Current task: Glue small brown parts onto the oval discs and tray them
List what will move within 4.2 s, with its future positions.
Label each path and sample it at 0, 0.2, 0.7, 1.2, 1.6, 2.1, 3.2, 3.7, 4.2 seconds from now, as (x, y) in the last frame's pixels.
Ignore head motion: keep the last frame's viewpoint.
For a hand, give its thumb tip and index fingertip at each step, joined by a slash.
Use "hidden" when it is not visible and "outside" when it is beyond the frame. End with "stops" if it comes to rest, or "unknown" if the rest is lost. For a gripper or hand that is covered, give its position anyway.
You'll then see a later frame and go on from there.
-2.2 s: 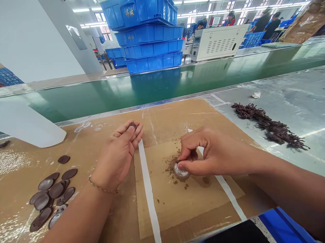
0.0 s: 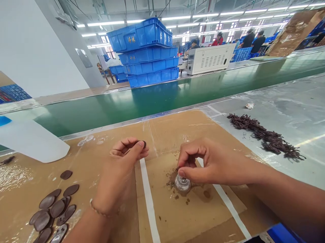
brown oval disc: (143, 144) (134, 142) (140, 142) (165, 156) (171, 159) stops
small brown legged part: (179, 172) (178, 175) (177, 174) (182, 153) (176, 152) (172, 156) (173, 158) stops
left hand: (144, 140)/(138, 141) (143, 141)/(141, 139) (148, 145)/(144, 136) (172, 163)/(166, 145) (177, 167)/(172, 150) (175, 167)/(170, 151) (175, 168)/(172, 154) (175, 169)/(171, 154) (177, 169)/(173, 155)
right hand: (180, 175)/(182, 176) (181, 179)/(183, 182) (179, 178)/(183, 180) (178, 145)/(179, 149) (178, 151)/(179, 151) (175, 160)/(175, 155) (172, 157)/(177, 160) stops

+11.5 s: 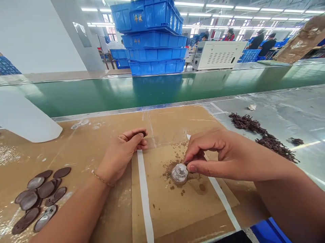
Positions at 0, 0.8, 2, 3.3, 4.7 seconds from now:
brown oval disc: (142, 134) (134, 131) (148, 135) (164, 144) (166, 147)
small brown legged part: (186, 164) (176, 169) (186, 146) (177, 138) (168, 146)
left hand: (146, 133)/(147, 131) (144, 131)/(141, 130) (156, 139)/(151, 127) (170, 151)/(166, 134) (173, 154)/(169, 139)
right hand: (189, 168)/(186, 167) (178, 173)/(175, 175) (183, 142)/(183, 146) (175, 134)/(175, 135) (167, 144)/(167, 144)

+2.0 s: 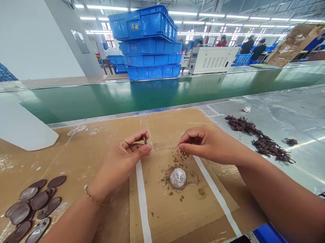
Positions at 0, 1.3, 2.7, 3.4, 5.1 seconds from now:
brown oval disc: (145, 140) (161, 149) (163, 153) (164, 153) (161, 154)
small brown legged part: (183, 151) (174, 143) (165, 151) (166, 150) (163, 151)
left hand: (154, 144)/(148, 132) (167, 157)/(163, 139) (170, 159)/(166, 144) (170, 160)/(168, 147) (168, 169)/(163, 150)
right hand: (180, 146)/(181, 150) (171, 139)/(172, 140) (164, 149)/(164, 149) (162, 149)/(165, 150) unknown

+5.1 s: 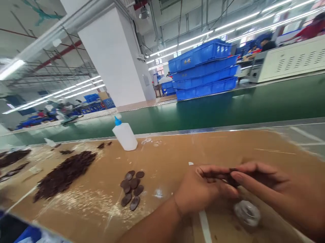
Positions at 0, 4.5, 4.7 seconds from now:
brown oval disc: (140, 175) (188, 157) (189, 157)
left hand: (245, 195)/(232, 175) (196, 154)/(189, 152) (195, 155)/(191, 154)

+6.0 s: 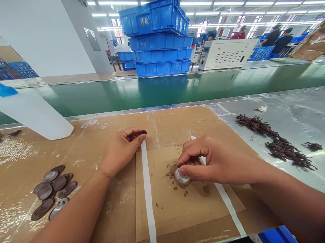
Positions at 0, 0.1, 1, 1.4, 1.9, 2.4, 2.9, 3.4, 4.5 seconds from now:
brown oval disc: (143, 133) (142, 133) (141, 133) (137, 133) (139, 132) (156, 137) (161, 140) (148, 139) (147, 133)
small brown legged part: (180, 166) (180, 167) (181, 165) (179, 166) (182, 156) (189, 143) (188, 133) (185, 146) (178, 168)
left hand: (148, 134)/(145, 133) (147, 134)/(145, 134) (147, 135)/(140, 134) (142, 134)/(138, 134) (147, 134)/(141, 129) (163, 145)/(155, 131) (161, 138)/(165, 139) (153, 132)/(150, 132) (150, 134)/(150, 131)
right hand: (182, 173)/(182, 177) (182, 172)/(181, 176) (180, 170)/(180, 171) (179, 171)/(179, 173) (179, 156)/(180, 158) (186, 136)/(184, 140) (190, 129)/(186, 130) (180, 141)/(179, 144) (181, 171)/(185, 177)

